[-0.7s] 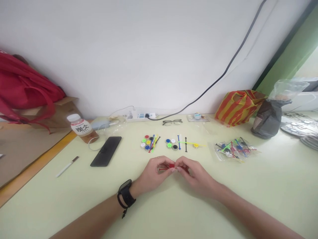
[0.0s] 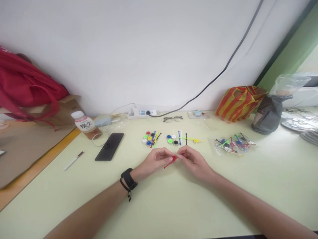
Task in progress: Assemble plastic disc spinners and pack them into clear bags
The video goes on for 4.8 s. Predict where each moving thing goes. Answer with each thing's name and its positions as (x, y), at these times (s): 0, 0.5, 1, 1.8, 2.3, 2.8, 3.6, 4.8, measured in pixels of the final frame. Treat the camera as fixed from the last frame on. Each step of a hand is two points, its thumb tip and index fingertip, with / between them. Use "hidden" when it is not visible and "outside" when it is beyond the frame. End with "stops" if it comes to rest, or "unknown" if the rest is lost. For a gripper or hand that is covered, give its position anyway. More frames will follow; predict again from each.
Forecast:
red plastic arrow: (172, 161) (174, 157) (175, 157) (175, 156) (173, 155) (173, 155) (173, 156) (180, 158)
left hand: (175, 159)/(176, 159) (172, 158)/(171, 153) (173, 158)/(172, 154) (172, 157)/(171, 153) (171, 156)/(171, 153) (172, 155)/(169, 152) (172, 157)/(171, 153) (175, 160)/(175, 158)
right hand: (180, 156)/(178, 157) (180, 161)/(179, 158) (178, 165)/(176, 162) (188, 150)/(195, 167) (181, 160)/(177, 147) (186, 150)/(197, 166) (179, 160)/(177, 144) (182, 158)/(180, 160)

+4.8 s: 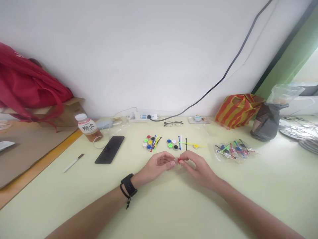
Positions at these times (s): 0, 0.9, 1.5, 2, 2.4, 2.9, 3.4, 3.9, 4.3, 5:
red plastic disc: (180, 161) (200, 150) (202, 149) (204, 147) stops
red plastic arrow: (180, 161) (197, 150) (201, 148) (204, 147) stops
black plastic disc: (175, 147) (175, 147) (175, 147) (175, 147) (175, 147) (174, 150) (170, 152) (167, 158) (166, 156) (170, 161)
black plastic arrow: (186, 144) (186, 144) (186, 144) (182, 144) (180, 154) (181, 167) (181, 160) (183, 176) (183, 166) (186, 153)
blue plastic arrow: (179, 143) (179, 143) (179, 143) (179, 143) (177, 145) (177, 153) (177, 145) stops
left hand: (176, 164)/(176, 162) (176, 166)/(175, 167) (177, 168)/(175, 168) (177, 168)/(176, 170) (173, 170)/(178, 163) (176, 176)/(179, 156) (171, 167)/(176, 156) (168, 161)/(172, 158) (168, 158)/(171, 156) (173, 164)/(174, 161)
right hand: (182, 162)/(181, 164) (199, 152)/(198, 154) (198, 150)/(194, 148) (187, 158)/(182, 151) (185, 165)/(181, 161) (185, 165)/(180, 170) (189, 159)/(180, 161) (182, 180)/(179, 178) (184, 166)/(175, 158) (185, 161)/(182, 157)

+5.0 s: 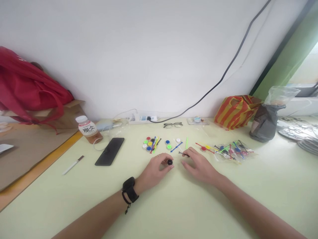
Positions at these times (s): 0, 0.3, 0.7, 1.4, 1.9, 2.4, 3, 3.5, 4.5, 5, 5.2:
black plastic disc: (170, 162) (169, 161) (171, 165) (174, 169) (174, 169) (174, 165) (172, 166) (174, 162) stops
black plastic arrow: (184, 154) (181, 154) (172, 166) (175, 168) (176, 169) (175, 166) (172, 168) (177, 165) stops
left hand: (172, 165)/(173, 162) (173, 166)/(171, 161) (178, 174)/(178, 165) (178, 172)/(182, 168) (178, 175)/(181, 170) (176, 170)/(176, 166) (175, 170)/(174, 168) (174, 166)/(174, 162) stops
right hand: (185, 162)/(182, 158) (186, 160)/(176, 154) (180, 169)/(174, 168) (180, 168)/(176, 164) (182, 169)/(177, 169) (176, 173)/(172, 160) (180, 165)/(180, 166) (185, 157)/(181, 149) (180, 166)/(177, 156) (181, 165)/(177, 155) (183, 159)/(185, 174)

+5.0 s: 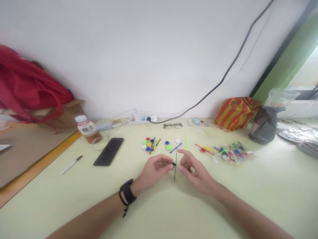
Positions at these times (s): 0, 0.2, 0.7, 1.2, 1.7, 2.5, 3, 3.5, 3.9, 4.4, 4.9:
black plastic disc: (174, 164) (174, 164) (175, 165) (173, 162) (174, 163) (174, 164) (174, 164) (174, 166) (176, 167) (184, 164) (192, 158)
black plastic arrow: (176, 165) (176, 166) (176, 166) (175, 163) (175, 165) (176, 166) (175, 166) (176, 168) (177, 169) (183, 160) (200, 151)
right hand: (181, 167)/(177, 157) (183, 161)/(184, 176) (177, 170)/(177, 165) (182, 163)/(194, 177) (178, 170)/(176, 158) (178, 168)/(178, 167) (180, 168)/(181, 165) (177, 171)/(176, 167) (179, 172)/(178, 172) (187, 166)/(192, 173) (200, 152)/(201, 153)

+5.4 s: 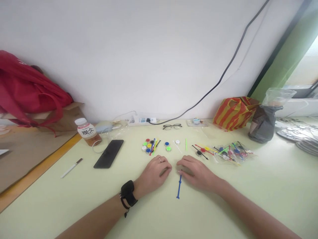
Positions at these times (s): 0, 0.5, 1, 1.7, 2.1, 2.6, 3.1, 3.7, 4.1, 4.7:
blue plastic disc: (166, 144) (166, 144) (166, 144) (166, 144) (166, 144) (166, 144) (166, 144) (167, 152) (171, 164) (171, 164)
blue plastic arrow: (179, 185) (176, 178) (175, 165) (161, 148) (162, 150) (161, 147) (161, 149) (164, 158) (161, 148) (170, 153)
left hand: (170, 168)/(174, 172) (172, 170)/(173, 154) (171, 165)/(174, 166) (158, 152)/(161, 153) (158, 154)/(162, 156) (157, 152)/(161, 152) (158, 153)/(163, 155) (156, 154)/(162, 155) (155, 152)/(159, 150) (162, 157)/(167, 156)
right hand: (181, 172)/(178, 171) (181, 176)/(180, 179) (184, 165)/(181, 169) (183, 167)/(179, 166) (183, 169)/(180, 169) (184, 170)/(181, 172) (184, 170)/(182, 173) (184, 170)/(180, 169) (184, 172)/(180, 172) (183, 169)/(179, 156)

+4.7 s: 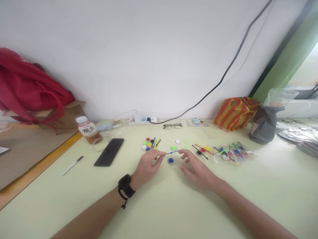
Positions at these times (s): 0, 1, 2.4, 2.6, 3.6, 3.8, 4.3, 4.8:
blue plastic disc: (171, 161) (171, 161) (171, 161) (171, 161) (172, 166) (174, 167) (173, 171) (171, 166)
blue plastic arrow: (170, 153) (171, 159) (174, 166) (174, 166) (173, 165) (175, 167) (174, 173) (173, 169)
left hand: (162, 156)/(167, 156) (162, 161)/(166, 162) (167, 162)/(170, 156) (165, 158)/(168, 154) (164, 158)/(168, 155) (165, 158)/(168, 156) (175, 170)/(179, 167) (173, 168)/(173, 164)
right hand: (183, 168)/(179, 155) (181, 169)/(174, 160) (182, 160)/(182, 154) (185, 153)/(194, 171) (178, 175)/(171, 165) (179, 173)/(172, 170) (179, 170)/(175, 170) (183, 165)/(178, 159)

